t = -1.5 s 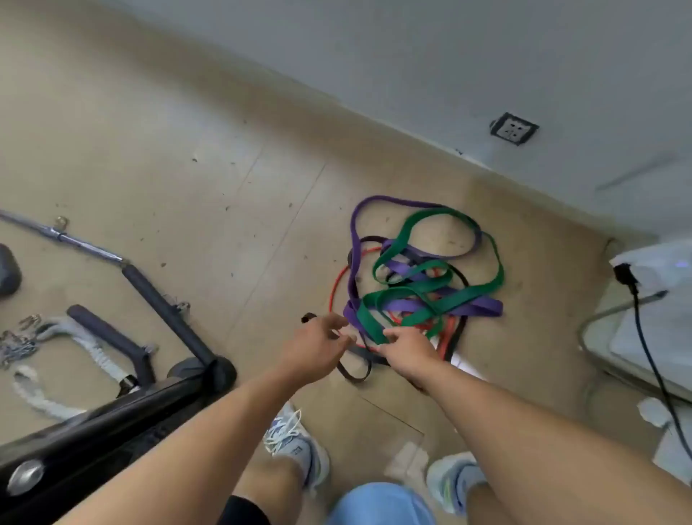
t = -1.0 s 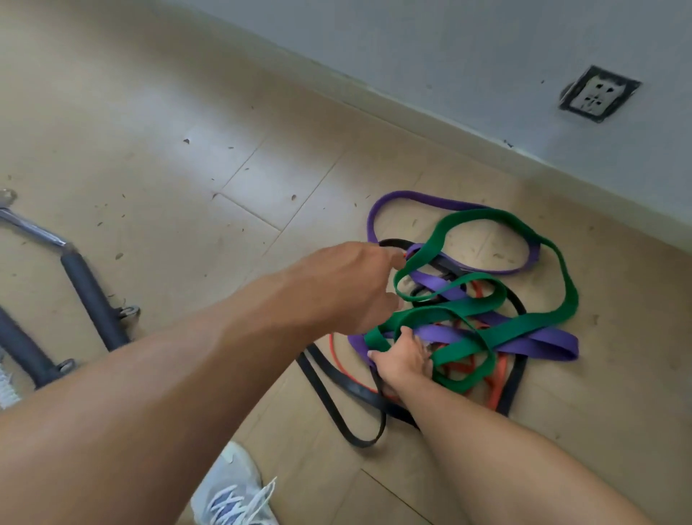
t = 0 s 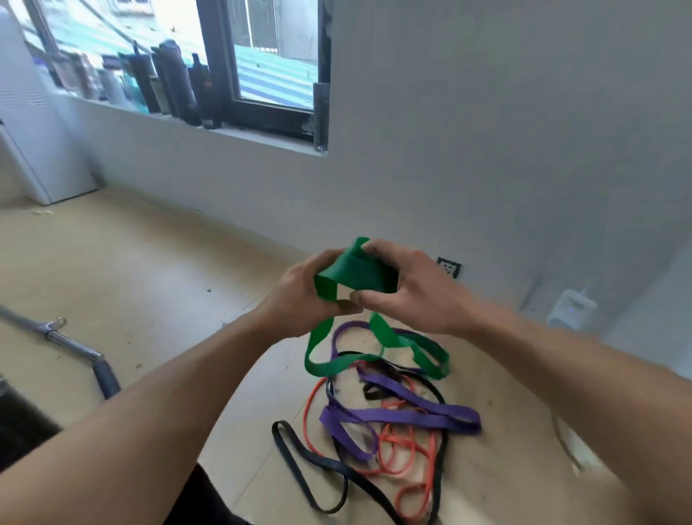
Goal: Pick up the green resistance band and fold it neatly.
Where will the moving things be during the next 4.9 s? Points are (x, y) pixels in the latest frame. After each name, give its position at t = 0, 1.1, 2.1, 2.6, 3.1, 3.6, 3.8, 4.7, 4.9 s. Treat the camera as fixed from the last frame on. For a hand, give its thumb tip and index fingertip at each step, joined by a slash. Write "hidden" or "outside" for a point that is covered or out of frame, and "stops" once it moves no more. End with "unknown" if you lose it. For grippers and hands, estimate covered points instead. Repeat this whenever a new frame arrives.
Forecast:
green resistance band: (365, 298) (352, 331) (312, 313) (308, 317) (325, 332) (355, 335) (375, 359) (343, 312) (344, 327)
left hand: (362, 306)/(354, 263) (348, 322)/(336, 311) (315, 239)/(300, 242) (284, 227)/(263, 235) (273, 320)/(250, 327) (353, 300)/(347, 295) (368, 367)/(364, 309) (354, 298)/(348, 276) (341, 291)/(334, 269)
right hand: (352, 295)/(351, 259) (365, 325)/(355, 321) (298, 358)/(323, 357) (320, 374)/(331, 369) (349, 347)/(342, 317) (352, 333)/(346, 307) (360, 339)/(353, 315) (348, 350)/(355, 319) (355, 318)/(363, 320)

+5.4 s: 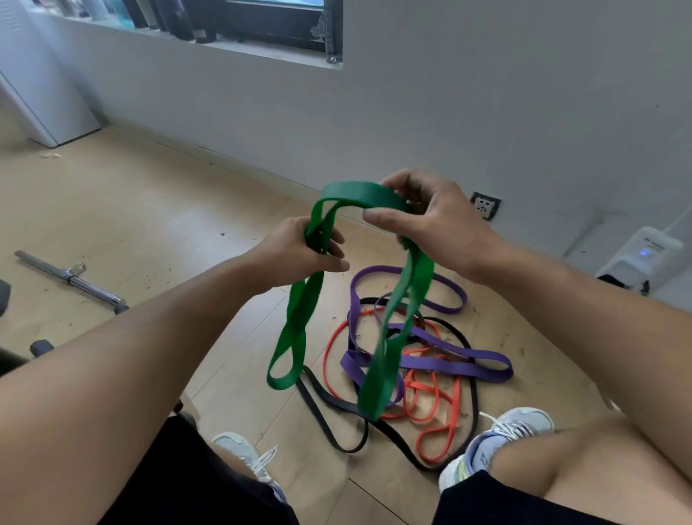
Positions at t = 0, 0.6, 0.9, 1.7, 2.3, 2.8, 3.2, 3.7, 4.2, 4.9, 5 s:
green resistance band: (355, 276) (368, 326) (378, 329) (376, 336) (372, 328) (376, 299) (361, 301) (359, 313) (348, 309) (333, 324) (332, 329)
left hand: (348, 263)/(343, 244) (360, 282)/(347, 267) (365, 283)/(356, 271) (374, 299)/(372, 259) (375, 296)/(376, 249) (363, 282)/(370, 267) (361, 232)/(362, 234) (369, 279)/(368, 299) (380, 298)/(376, 288) (358, 325)/(359, 322) (363, 323)/(365, 323)
right hand: (367, 213)/(374, 202) (395, 248)/(376, 265) (395, 242)/(381, 278) (378, 248)/(370, 271) (383, 283)/(375, 260) (417, 255)/(410, 243) (379, 339)/(358, 312) (371, 239)/(366, 244) (386, 251)/(389, 280) (380, 298)/(391, 277) (382, 277)/(396, 269)

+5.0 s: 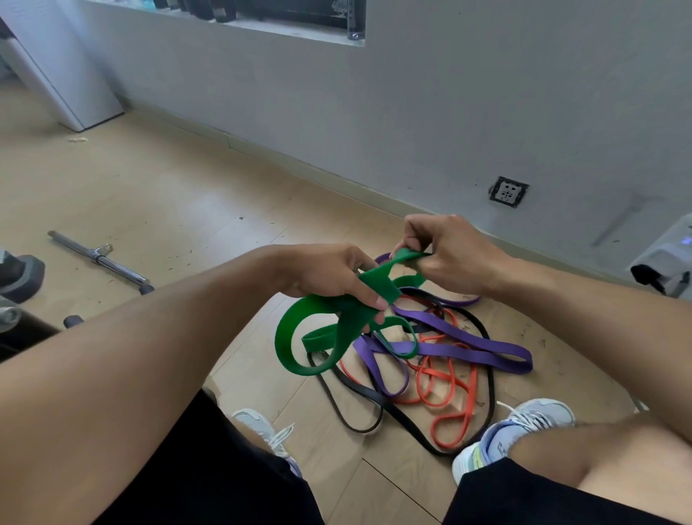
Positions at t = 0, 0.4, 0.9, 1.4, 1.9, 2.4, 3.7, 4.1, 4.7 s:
green resistance band: (351, 311) (366, 296) (379, 283) (374, 245) (373, 246) (388, 304) (352, 234) (369, 261) (374, 264)
left hand: (383, 306)/(384, 306) (377, 291)/(381, 282) (393, 251)/(372, 244) (364, 194)/(346, 196) (350, 274)/(348, 242) (389, 253)/(381, 232) (350, 133)/(326, 116) (387, 199)/(375, 173) (385, 239)/(374, 191)
right hand: (403, 261)/(418, 252) (391, 301)/(375, 257) (381, 278)/(393, 259) (412, 250)/(408, 236) (410, 213)/(430, 180) (398, 237)/(402, 206) (447, 193)/(442, 200) (385, 282)/(382, 227) (405, 261)/(410, 248)

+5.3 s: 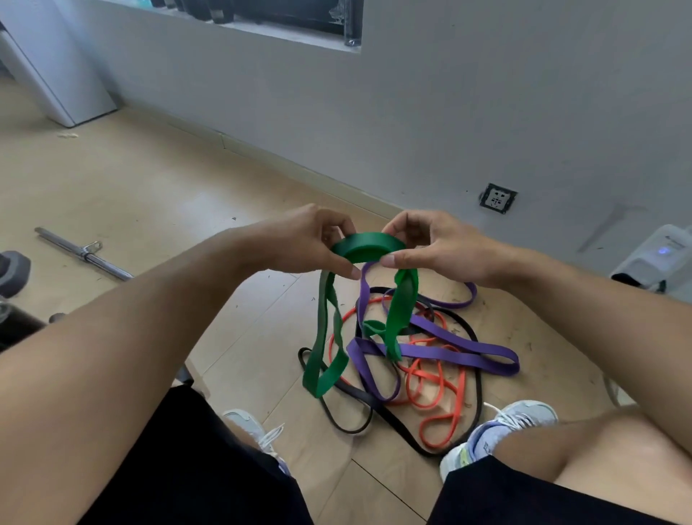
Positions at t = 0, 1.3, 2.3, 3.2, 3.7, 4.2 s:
green resistance band: (362, 298) (330, 263) (338, 252) (346, 252) (350, 269) (348, 298)
left hand: (365, 276)/(354, 255) (350, 144)/(333, 159) (322, 153)/(309, 162) (321, 175)/(300, 185) (322, 187)/(302, 188) (358, 238)/(352, 224)
right hand: (381, 260)/(380, 243) (414, 239)/(412, 262) (461, 274)/(457, 273) (510, 250)/(507, 244) (477, 292)/(478, 284) (366, 284)/(360, 229)

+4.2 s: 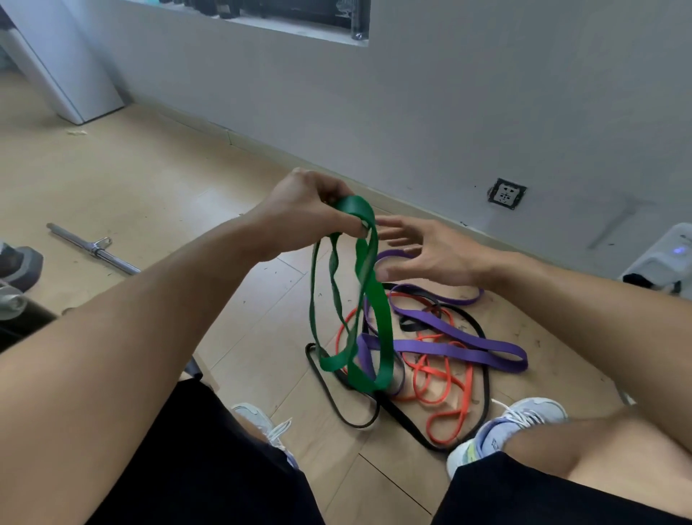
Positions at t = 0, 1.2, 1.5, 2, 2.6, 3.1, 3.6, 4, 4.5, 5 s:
green resistance band: (357, 292) (366, 259) (365, 265) (356, 294) (368, 276) (396, 240) (398, 301) (380, 288) (391, 301) (409, 281)
left hand: (367, 232)/(361, 219) (379, 199)/(364, 185) (384, 195)/(368, 184) (404, 204)/(375, 194) (328, 135)/(320, 146) (284, 218)/(288, 221) (407, 292)/(391, 240) (393, 279)/(379, 253) (378, 274)/(370, 257) (419, 242)/(406, 224)
right hand: (375, 279)/(368, 223) (388, 210)/(395, 163) (390, 225)/(387, 180) (354, 308)/(337, 271) (351, 301)/(352, 284) (408, 241)/(429, 215) (396, 278)/(412, 243) (394, 287)/(392, 241) (394, 256)/(391, 241) (442, 233)/(442, 204)

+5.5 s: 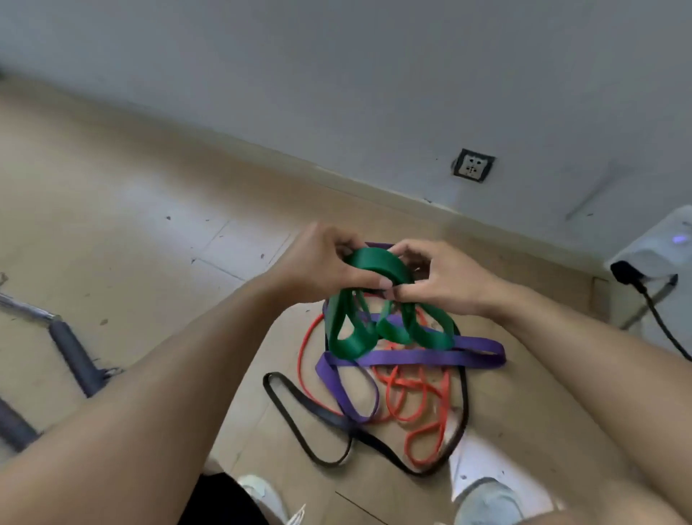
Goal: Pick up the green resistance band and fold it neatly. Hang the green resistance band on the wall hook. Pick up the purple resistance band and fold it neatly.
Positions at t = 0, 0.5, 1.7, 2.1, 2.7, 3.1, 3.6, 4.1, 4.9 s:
green resistance band: (378, 303) (544, 77) hidden outside outside outside outside outside hidden
left hand: (390, 285)/(367, 268) outside unknown
right hand: (388, 296)/(382, 266) outside unknown

